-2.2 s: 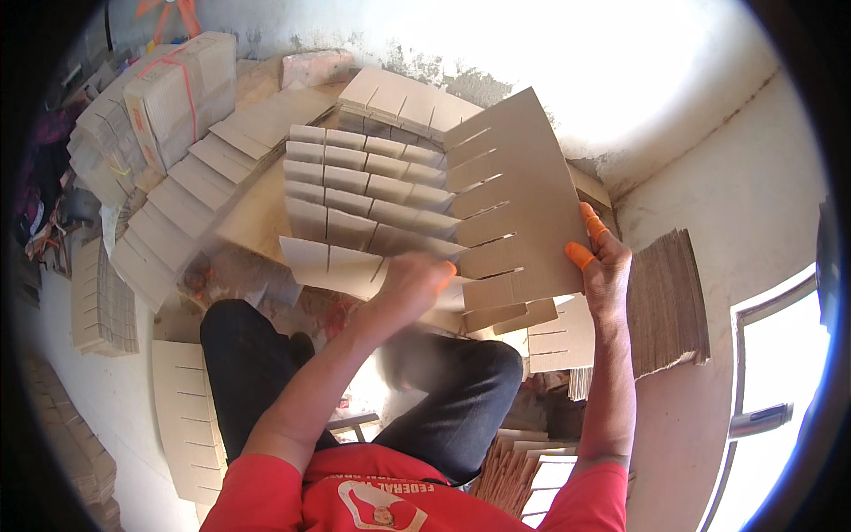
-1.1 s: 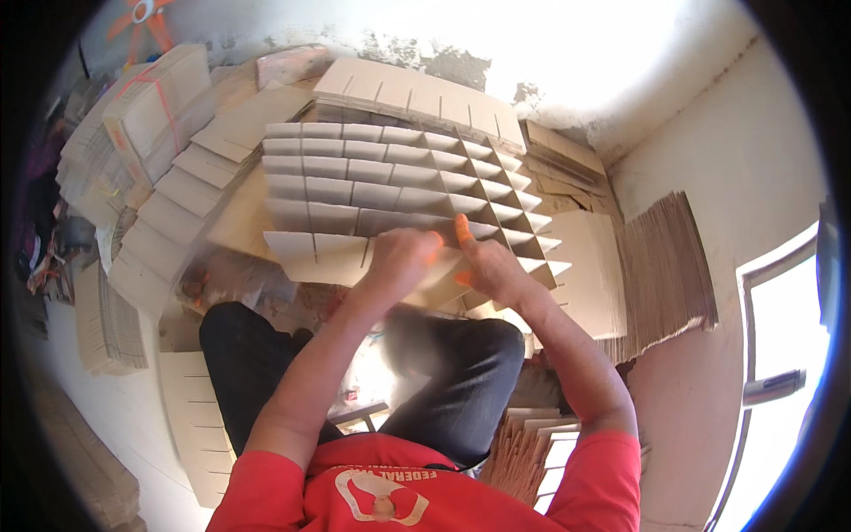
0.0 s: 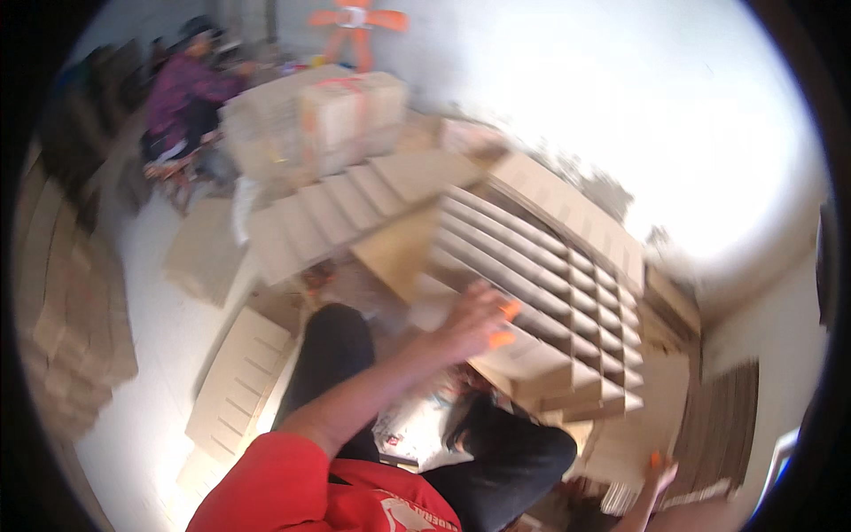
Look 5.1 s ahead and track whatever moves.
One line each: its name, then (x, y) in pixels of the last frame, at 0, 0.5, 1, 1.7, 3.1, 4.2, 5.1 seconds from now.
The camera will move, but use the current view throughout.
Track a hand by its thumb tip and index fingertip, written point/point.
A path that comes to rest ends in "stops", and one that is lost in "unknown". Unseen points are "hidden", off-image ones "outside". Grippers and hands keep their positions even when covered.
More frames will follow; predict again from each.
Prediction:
cardboard divider grid: (532, 306) (511, 299) (491, 289) (501, 294) (490, 281) (525, 295) (533, 301)
slotted cardboard sheet: (645, 419) (713, 345) (606, 291) (591, 276) (567, 270) (534, 287) (534, 287)
slotted cardboard sheet: hidden (622, 429) (622, 429) (622, 429) (622, 429) (622, 429) (651, 425)
left hand: (505, 336)/(512, 305) (505, 333)/(507, 306) (487, 322)/(489, 325) (492, 324)/(492, 319) (490, 320)/(495, 318) (515, 357)/(536, 318) (534, 370)/(562, 320)
right hand: (662, 452)/(665, 453) (716, 398)/(726, 381) (669, 363)/(690, 314) (632, 323)/(651, 276) (605, 320)/(621, 274) (642, 389)/(657, 376) (676, 448)/(675, 447)

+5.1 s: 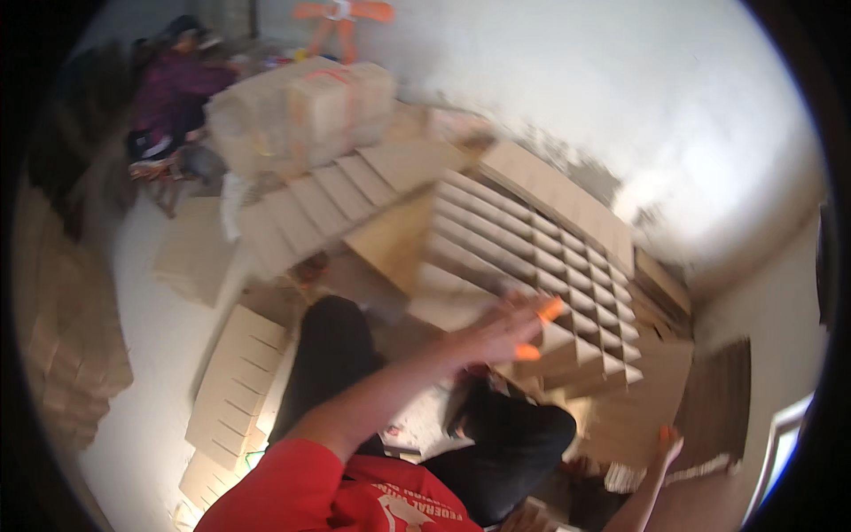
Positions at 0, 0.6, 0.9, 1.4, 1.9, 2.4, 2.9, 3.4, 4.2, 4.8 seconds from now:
cardboard divider grid: (529, 286) (516, 275) (483, 268) (479, 264) (478, 264) (476, 262) (479, 263) (485, 267) (514, 276) (516, 282)
slotted cardboard sheet: (645, 406) (639, 268) (561, 237) (544, 229) (541, 229) (525, 219) (520, 238) (510, 230) (517, 238) (513, 243)
left hand: (532, 353)/(558, 304) (469, 298)/(477, 277) (471, 297)/(475, 288) (467, 292)/(471, 292) (464, 291)/(471, 292) (469, 293)/(474, 293) (471, 299)/(475, 296) (473, 294)/(476, 288) (470, 292)/(469, 294) (475, 298)/(477, 291)
right hand: (667, 429)/(667, 429) (678, 314)/(696, 272) (605, 260)/(617, 218) (590, 242)/(601, 207) (586, 246)/(594, 209) (569, 235)/(570, 198) (546, 261)/(553, 224) (528, 255)/(525, 234) (521, 253)/(526, 234) (517, 272)/(520, 245)

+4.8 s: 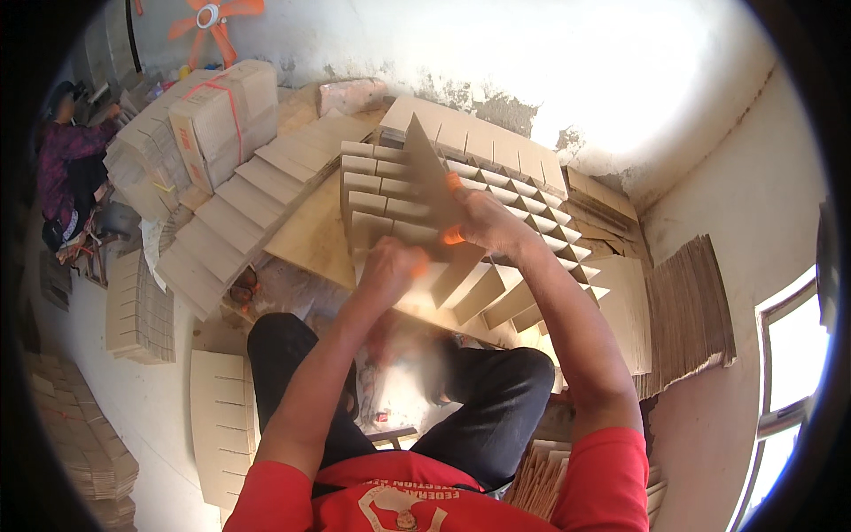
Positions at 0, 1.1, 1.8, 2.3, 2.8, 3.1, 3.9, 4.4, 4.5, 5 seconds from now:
slotted cardboard sheet: (436, 206) (433, 197) (423, 195) (437, 218) (437, 220) (435, 224) hidden hidden hidden hidden
left hand: (420, 268)/(420, 260) (390, 168)/(388, 160) (371, 164)/(380, 159) (396, 149)/(410, 128) (413, 174)/(425, 155) (367, 163)/(358, 151) (336, 211)/(340, 208) (348, 213)/(355, 212) (352, 222)/(358, 218) (312, 226)/(308, 215)
right hand: (455, 230)/(452, 201) (439, 205)/(459, 167) (444, 229)/(438, 190) (443, 209)/(440, 199) (449, 200)/(457, 193) (443, 223)/(455, 201) (427, 205)/(435, 207) (439, 202)/(444, 199) (433, 204)/(438, 202) (476, 196)/(481, 187)

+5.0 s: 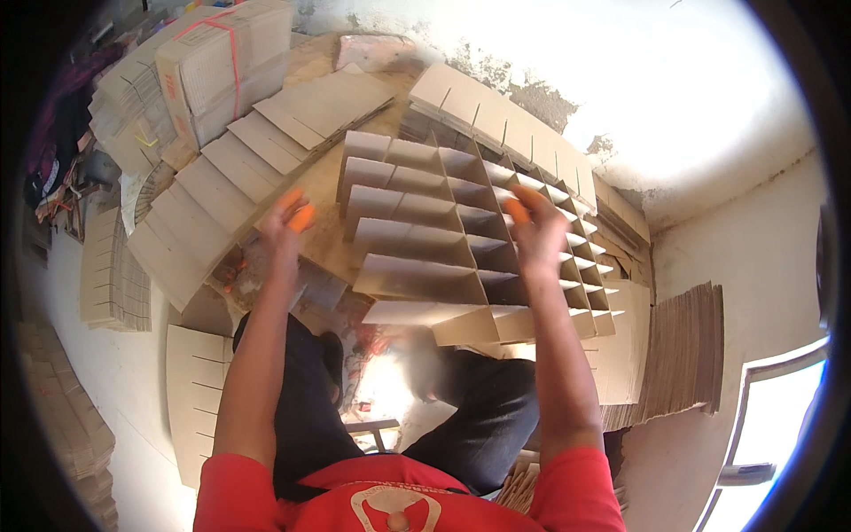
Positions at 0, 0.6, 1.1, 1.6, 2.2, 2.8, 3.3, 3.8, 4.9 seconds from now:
cardboard divider grid: (472, 239) (472, 239) (472, 239) (472, 239) (411, 222) (411, 221) (410, 220) (407, 218) (412, 222)
slotted cardboard sheet: (618, 348) (618, 348) (617, 347) (701, 288) (500, 207) (492, 200) (485, 195) (480, 209) (495, 212)
left hand: (305, 206)/(301, 191) (257, 285)/(256, 269) (260, 285)/(260, 269) (334, 302)/(327, 270) (395, 299)/(396, 283) (392, 291)/(393, 277) (400, 292)/(401, 276) stops
right hand: (508, 201)/(514, 190) (589, 378)/(621, 368) (622, 370)/(632, 367) (696, 321)/(728, 291) (561, 237)/(574, 159) (559, 225)/(567, 146) (543, 214)/(551, 141) (549, 233)/(557, 153) (567, 253)/(578, 179)

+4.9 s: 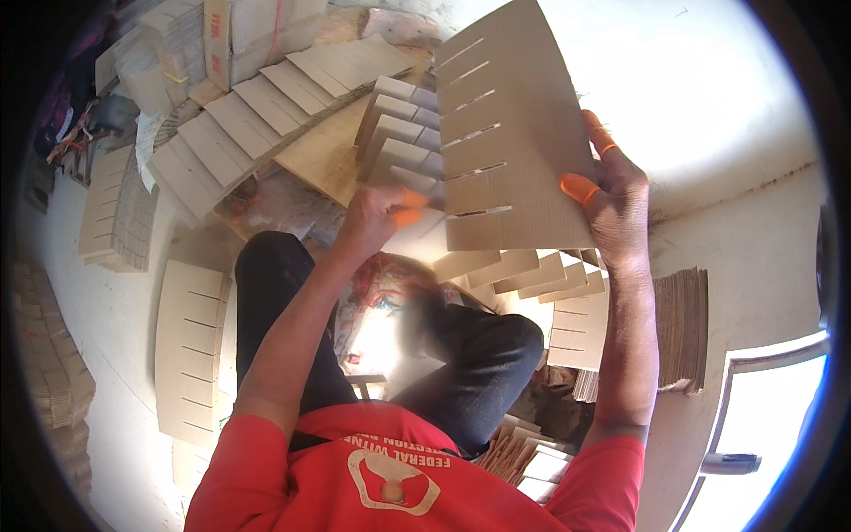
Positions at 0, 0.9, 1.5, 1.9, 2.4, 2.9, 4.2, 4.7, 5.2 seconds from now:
cardboard divider grid: (425, 180) (421, 173) (422, 174) (417, 176) (465, 187) (475, 185) (442, 232) (430, 224) (427, 212)
slotted cardboard sheet: (512, 133) (501, 139) (480, 126) (479, 138) (450, 148) (425, 171) hidden hidden hidden
left hand: (417, 217)/(422, 201) (420, 217)/(423, 201) (421, 211)/(425, 198) (422, 224)/(425, 213) (423, 212)/(426, 200) (423, 209)/(427, 191) (452, 198)/(465, 173) (438, 231)/(444, 212) (316, 222)/(336, 180)
right hand: (568, 182)/(578, 125) (552, 187)/(564, 137) (530, 172)/(534, 127) (526, 184)/(534, 130) (475, 178)/(475, 110) (442, 219)/(441, 194) (512, 230)/(516, 224) (476, 249)/(482, 229) (487, 254)/(489, 238)

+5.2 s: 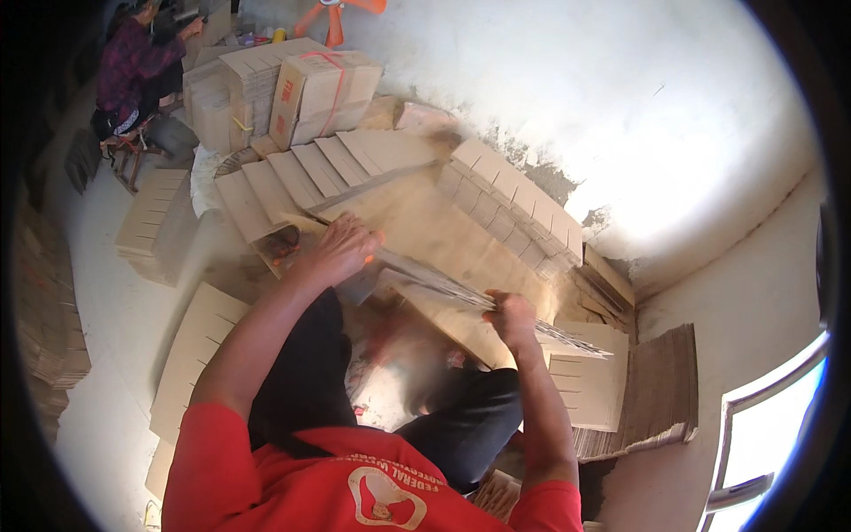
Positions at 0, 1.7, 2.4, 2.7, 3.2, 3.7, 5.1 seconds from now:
cardboard divider grid: (439, 286) (425, 173) (442, 269) (466, 254) (374, 135) (354, 158) (327, 167)
left hand: (354, 267)/(373, 239) (433, 319)/(436, 282) (420, 261)/(432, 230) (416, 259)/(438, 239) (340, 169)/(361, 143) (312, 202)/(323, 181) (248, 185)/(252, 175)
right hand: (488, 312)/(490, 298) (536, 264)/(542, 247) (482, 284)/(477, 267) (500, 261)/(486, 236) (438, 302)/(437, 280) (443, 320)/(442, 295) (596, 426)/(612, 409)

